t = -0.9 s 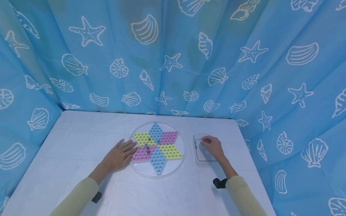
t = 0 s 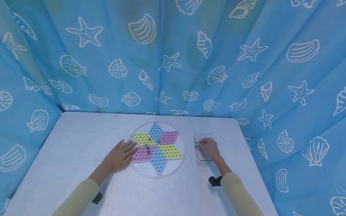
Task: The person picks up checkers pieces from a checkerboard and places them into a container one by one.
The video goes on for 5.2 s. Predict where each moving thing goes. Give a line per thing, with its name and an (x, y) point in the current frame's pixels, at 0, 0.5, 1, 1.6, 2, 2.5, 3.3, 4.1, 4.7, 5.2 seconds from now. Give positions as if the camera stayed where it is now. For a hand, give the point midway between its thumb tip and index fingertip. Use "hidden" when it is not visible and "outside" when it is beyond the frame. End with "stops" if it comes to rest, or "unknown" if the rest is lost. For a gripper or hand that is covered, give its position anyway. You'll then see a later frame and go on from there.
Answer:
green glass marble: (198, 143) (198, 144) (197, 144) (202, 149) stops
right hand: (201, 143) (201, 143) (201, 143) (203, 137) (194, 133) (177, 136) (165, 140) stops

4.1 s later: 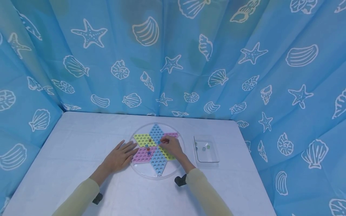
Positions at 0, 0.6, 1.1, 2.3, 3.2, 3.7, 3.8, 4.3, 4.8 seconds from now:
light blue marble: (159, 143) (159, 143) (160, 142) (178, 136) (196, 137) (200, 142) (200, 142) (199, 145) (198, 146)
right hand: (163, 141) (163, 142) (163, 141) (181, 136) (198, 137) (202, 141) (202, 142) (201, 144) (200, 145)

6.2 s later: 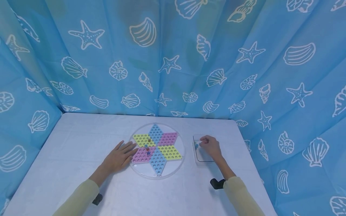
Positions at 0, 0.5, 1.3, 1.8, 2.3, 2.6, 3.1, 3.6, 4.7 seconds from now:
dark blue marble: (149, 153) (149, 153) (149, 153) (149, 153) (149, 153) (149, 153) (148, 153) (148, 153) (163, 143)
right hand: (202, 140) (191, 142) (170, 148) (160, 151) (155, 152) (153, 152) (152, 151) (152, 152) (166, 142)

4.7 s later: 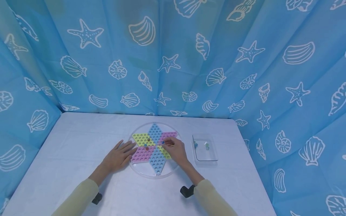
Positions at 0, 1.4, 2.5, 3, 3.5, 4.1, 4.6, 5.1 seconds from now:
dark blue marble: (163, 142) (196, 142) (198, 148) stops
right hand: (166, 141) (197, 142) (201, 148) (200, 149) (200, 149) (201, 147) (198, 141) (187, 138)

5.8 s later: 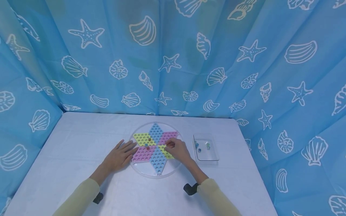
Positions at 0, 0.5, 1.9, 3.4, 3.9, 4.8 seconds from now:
red marble: (148, 148) (148, 148) (148, 148) (158, 144) (165, 141) (186, 139)
right hand: (168, 145) (160, 146) (151, 147) (161, 144) (168, 140) (189, 139)

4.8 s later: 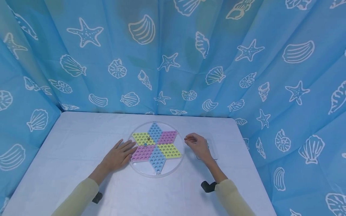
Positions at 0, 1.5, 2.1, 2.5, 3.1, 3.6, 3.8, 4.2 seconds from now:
red marble: (185, 139) (199, 145) (199, 146) (199, 147) (202, 151) stops
right hand: (187, 138) (201, 144) (200, 143) (200, 143) (201, 141) (196, 135) (191, 135) (179, 135)

